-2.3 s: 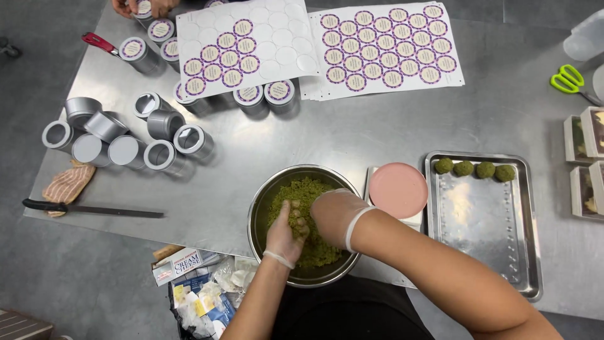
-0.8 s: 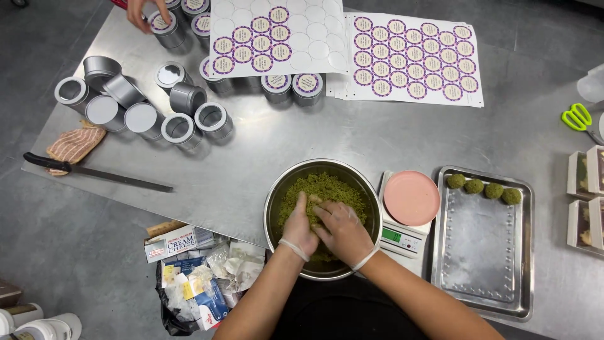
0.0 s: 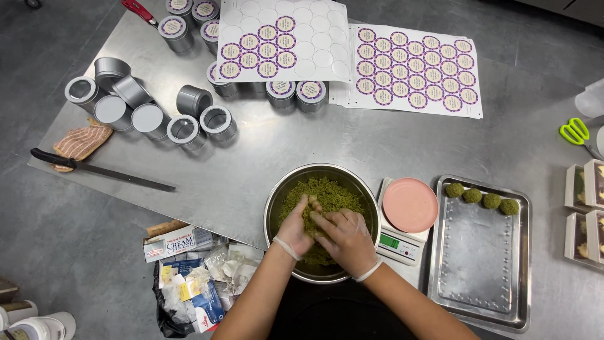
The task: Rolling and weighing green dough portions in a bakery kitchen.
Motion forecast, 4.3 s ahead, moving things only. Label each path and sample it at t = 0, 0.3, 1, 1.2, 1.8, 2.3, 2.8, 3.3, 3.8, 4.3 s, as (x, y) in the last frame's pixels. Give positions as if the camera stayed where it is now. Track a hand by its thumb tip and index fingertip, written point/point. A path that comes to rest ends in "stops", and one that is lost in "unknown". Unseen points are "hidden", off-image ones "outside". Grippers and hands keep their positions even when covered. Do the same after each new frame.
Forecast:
green dough ball: (311, 219) (317, 221) (295, 215) (295, 220) (310, 217) (310, 215) (306, 219) (312, 227) (311, 220) (310, 218)
left hand: (304, 194)/(315, 201) (308, 202)/(324, 208) (288, 194)/(296, 200) (289, 200)/(297, 205) (302, 194)/(310, 205) (296, 195)/(311, 207) (301, 200)/(314, 202) (302, 197)/(327, 204) (304, 199)/(319, 203) (294, 195)/(309, 206)

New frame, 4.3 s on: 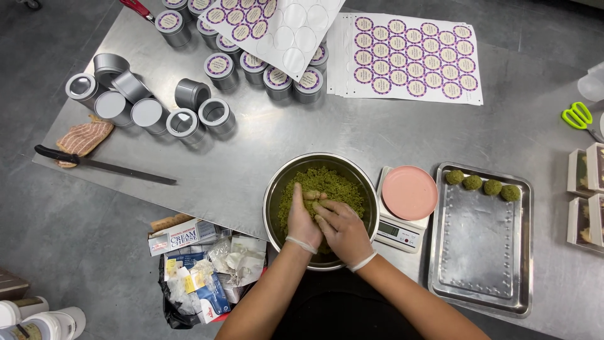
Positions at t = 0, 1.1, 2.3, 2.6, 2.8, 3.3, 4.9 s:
left hand: (296, 185)/(311, 196) (304, 182)/(313, 194) (302, 182)/(315, 195) (306, 184)/(330, 187) (310, 189)/(333, 195) (312, 184)/(330, 191) unknown
right hand: (319, 219)/(317, 207) (324, 223)/(321, 213) (319, 223)/(317, 212) (318, 227)/(320, 191) (315, 231)/(313, 203) (317, 227)/(313, 202) unknown

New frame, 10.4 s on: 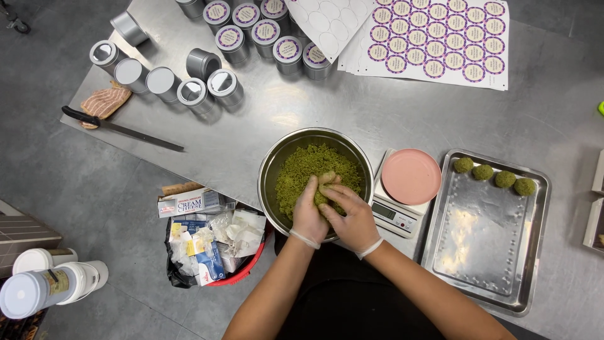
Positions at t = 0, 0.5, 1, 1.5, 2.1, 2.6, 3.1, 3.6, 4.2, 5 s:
green dough ball: (322, 197) (316, 199) (316, 203) (317, 199) (277, 195) (286, 200) (303, 194) (297, 193) (308, 190) (311, 191)
left hand: (310, 178)/(328, 177) (302, 179)/(315, 187) (300, 181)/(318, 187) (308, 180)/(328, 179) (263, 181)/(279, 170) (272, 183)/(285, 172) (291, 180)/(302, 174) (287, 178)/(293, 173) (296, 176)/(307, 170) (300, 176)/(309, 169)
right hand: (323, 207)/(325, 190) (324, 212)/(324, 193) (324, 208)/(322, 193) (327, 215)/(324, 187) (314, 201)/(312, 167) (311, 198)/(309, 182) (319, 198)/(312, 180) (327, 200)/(326, 191) (321, 202)/(326, 188) (325, 198)/(328, 187)

